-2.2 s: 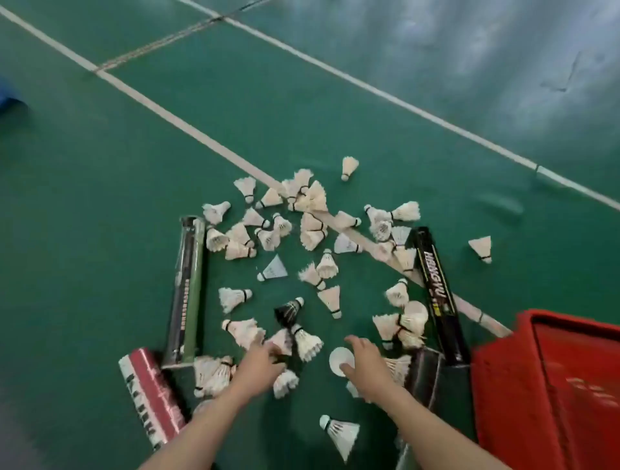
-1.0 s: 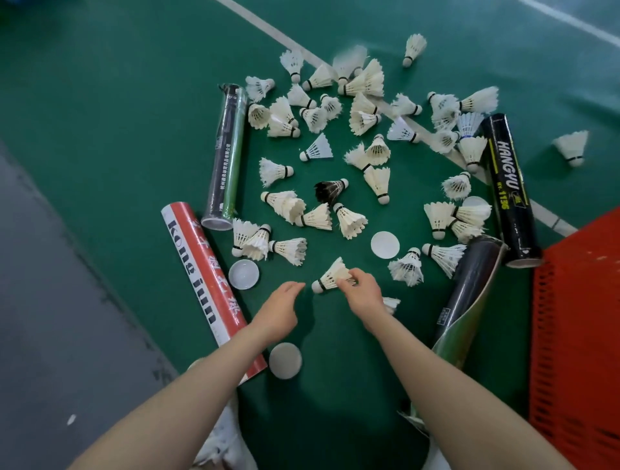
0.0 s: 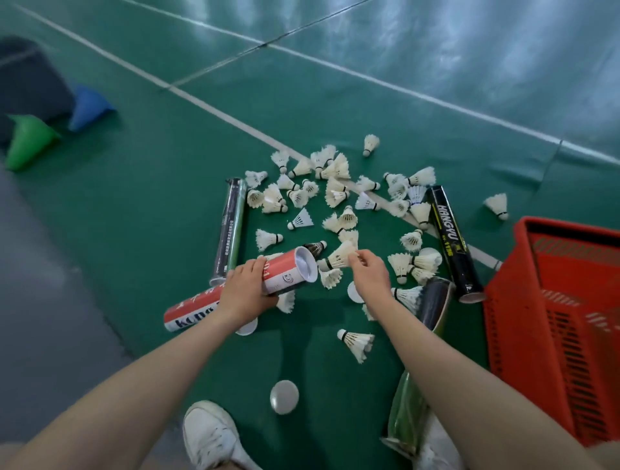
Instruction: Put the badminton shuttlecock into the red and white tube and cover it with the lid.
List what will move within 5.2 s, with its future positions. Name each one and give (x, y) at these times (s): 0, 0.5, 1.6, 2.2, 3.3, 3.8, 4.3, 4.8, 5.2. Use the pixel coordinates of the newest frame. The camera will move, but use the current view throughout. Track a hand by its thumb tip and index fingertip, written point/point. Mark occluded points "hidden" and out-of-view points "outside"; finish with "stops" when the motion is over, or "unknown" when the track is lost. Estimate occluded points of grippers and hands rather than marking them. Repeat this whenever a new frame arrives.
red and white shuttlecock tube: (242, 289) (277, 241) (283, 269) (246, 304) (233, 337) (215, 336) (230, 326) (226, 336) (231, 343)
white feather shuttlecock: (338, 257) (352, 206) (336, 219) (345, 226) hidden hidden hidden hidden hidden
white feather shuttlecock: (356, 343) (356, 343) (356, 343) (356, 343) (353, 339) (348, 289) (335, 264) hidden hidden
left hand: (280, 297)/(266, 257) (281, 194)/(255, 193) (307, 264)/(312, 231) (287, 277)/(274, 247) (268, 321)/(277, 287) (263, 309)/(270, 280) (273, 312)/(272, 274) (281, 295)/(263, 262) (292, 289)/(264, 267)
right hand: (352, 256)/(346, 260) (366, 199)/(354, 170) (326, 260)/(328, 232) (352, 231)/(349, 232) (343, 337)/(354, 316) (346, 294)/(350, 281) (328, 255)/(332, 236) (331, 252)/(331, 247) (321, 268)/(335, 257)

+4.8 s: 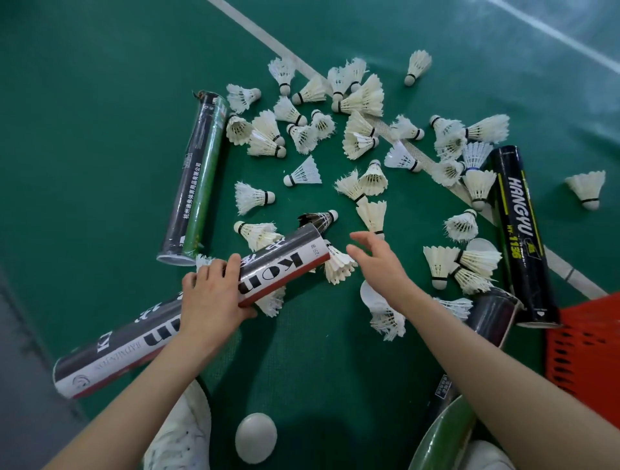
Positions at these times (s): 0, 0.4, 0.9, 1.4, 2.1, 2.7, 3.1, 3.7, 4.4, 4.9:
red and white shuttlecock tube: (194, 310) (195, 317) (199, 300) (223, 304) (176, 309) (202, 311) (215, 306) (217, 305) (219, 316) (183, 330)
white feather shuttlecock: (338, 265) (333, 260) (354, 238) hidden hidden hidden hidden hidden hidden hidden
black feather shuttlecock: (319, 221) (319, 221) (319, 221) (319, 221) (317, 239) (362, 226) hidden hidden hidden hidden
white feather shuttlecock: (373, 217) (373, 217) (373, 217) (373, 217) (373, 217) (373, 217) (373, 217) (369, 225) (360, 236) hidden
left hand: (263, 302)/(238, 247) (279, 298)/(240, 254) (280, 294)/(252, 243) (297, 308)/(278, 249) (253, 289)/(220, 243) (277, 299)/(250, 245) (297, 298)/(270, 243) (293, 295)/(267, 243) (295, 306)/(270, 249) (265, 309)/(235, 258)
right hand: (347, 244)/(346, 232) (327, 259)/(348, 242) (355, 236)/(367, 229) (360, 229)/(347, 223) (335, 242)/(311, 219) (378, 211)/(377, 218) (359, 224)/(338, 215) (373, 235)/(370, 205) (365, 226)/(360, 238) (329, 232)/(320, 231)

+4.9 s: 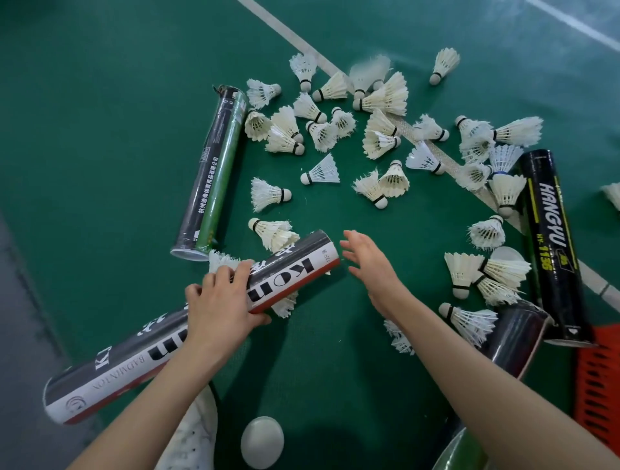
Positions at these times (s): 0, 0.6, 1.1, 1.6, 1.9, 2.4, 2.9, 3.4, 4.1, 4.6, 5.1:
red and white shuttlecock tube: (194, 327) (175, 328) (194, 323) (225, 313) (220, 317) (170, 322) (173, 331) (221, 318) (281, 296) (273, 315) (241, 319)
white feather shuttlecock: (317, 252) (316, 253) (360, 238) (373, 247) hidden hidden hidden hidden hidden hidden hidden
white feather shuttlecock: (282, 238) (282, 238) (282, 238) (282, 238) (282, 238) (289, 241) (327, 239) (385, 239) hidden hidden hidden
white feather shuttlecock: (462, 272) (462, 272) (462, 272) (462, 272) (462, 272) (462, 272) (462, 272) (462, 272) (462, 272) (454, 276) (399, 238)
left hand: (278, 309)/(250, 255) (255, 306)/(223, 261) (268, 309)/(240, 260) (295, 312)/(272, 256) (297, 313)/(270, 256) (246, 290)/(200, 256) (252, 301)/(215, 260) (298, 305)/(268, 251) (353, 300)/(342, 246) (350, 317)/(333, 259) (318, 310)/(288, 256)
right hand: (348, 232)/(338, 231) (315, 257)/(329, 227) (373, 232)/(377, 217) (378, 236)/(365, 217) (365, 239)/(348, 225) (303, 244)/(292, 225) (338, 241)/(334, 237) (403, 238)/(402, 218) (445, 240)/(421, 234) (463, 272)/(454, 263) (418, 237)/(414, 241)

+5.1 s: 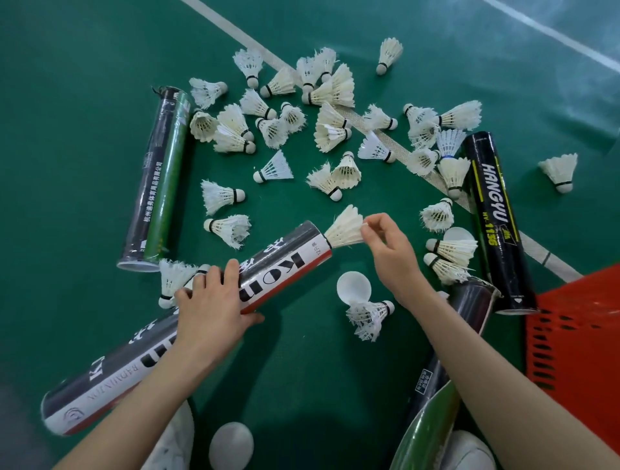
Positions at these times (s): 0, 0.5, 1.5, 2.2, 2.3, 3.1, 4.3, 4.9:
red and white shuttlecock tube: (188, 328) (137, 343) (115, 345) (189, 306) (194, 303) (206, 277) (218, 315) (248, 323)
white feather shuttlecock: (240, 305) (240, 305) (302, 244) (334, 228) hidden hidden hidden hidden
white feather shuttlecock: (346, 171) (346, 171) (346, 171) (346, 171) (346, 171) (342, 165) (370, 243) hidden
left hand: (270, 308)/(235, 257) (237, 314)/(201, 257) (203, 314)/(165, 267) (271, 296)/(241, 237) (281, 291)/(251, 233) (278, 262)/(246, 217) (300, 309)/(276, 246) (330, 311)/(308, 256)
right hand: (361, 226)/(357, 230) (283, 243)/(278, 224) (308, 242)/(306, 223) (338, 210)/(325, 196) (338, 212)/(324, 196) (337, 178)/(346, 153) (379, 220)/(362, 218) (434, 250)/(441, 240)

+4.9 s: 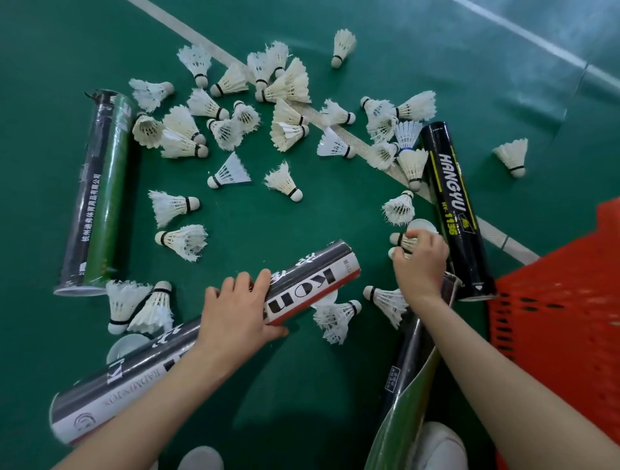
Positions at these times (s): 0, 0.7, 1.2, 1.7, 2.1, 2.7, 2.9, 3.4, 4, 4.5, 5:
red and white shuttlecock tube: (207, 342) (184, 347) (167, 352) (182, 349) (178, 359) (183, 362) (176, 361) (172, 348) (171, 348) (173, 337) (153, 335)
white feather shuttlecock: (408, 242) (336, 235) (338, 244) (327, 255) hidden hidden hidden hidden hidden hidden hidden
white feather shuttlecock: (387, 301) (387, 301) (387, 301) (387, 301) (387, 301) (374, 297) (365, 271) (329, 270) (308, 258) (304, 247) (277, 225)
left hand: (295, 319)/(269, 263) (276, 319)/(247, 264) (259, 321)/(226, 269) (269, 330)/(242, 270) (275, 340)/(248, 279) (272, 343)/(249, 284) (266, 342)/(242, 283) (252, 336)/(226, 277) (251, 333)/(223, 274) (246, 325)/(217, 270) (238, 315)/(207, 260)
right hand: (398, 246)/(405, 235) (349, 238)/(349, 222) (354, 242)/(355, 218) (332, 235)/(319, 223) (328, 249)/(314, 238) (382, 302)/(380, 282) (359, 274)/(367, 260) (320, 269)/(314, 220) (312, 240)/(322, 215) (318, 219)/(304, 210) (283, 226)/(275, 217)

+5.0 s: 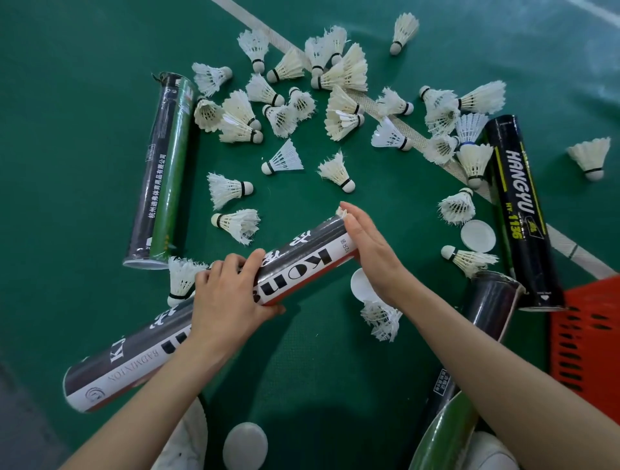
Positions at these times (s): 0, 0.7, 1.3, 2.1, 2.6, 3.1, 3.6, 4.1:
red and white shuttlecock tube: (212, 313) (221, 302) (188, 301) (161, 315) (219, 311) (240, 309) (248, 327) (215, 357)
white plastic shuttlecock: (283, 159) (283, 159) (283, 159) (304, 194) (359, 217) (389, 220) (390, 237) (376, 241)
left hand: (291, 301)/(263, 245) (292, 298)/(266, 241) (265, 272)/(229, 234) (244, 282)/(208, 238) (297, 301)/(267, 240) (324, 303)/(298, 239) (330, 314)/(304, 254) (304, 332)/(279, 274)
right hand: (343, 216)/(333, 207) (364, 191)/(335, 200) (316, 178)/(309, 175) (312, 172)/(320, 170) (373, 189)/(346, 193) (398, 202)/(376, 198) (396, 238)/(385, 244) (394, 250)/(396, 231)

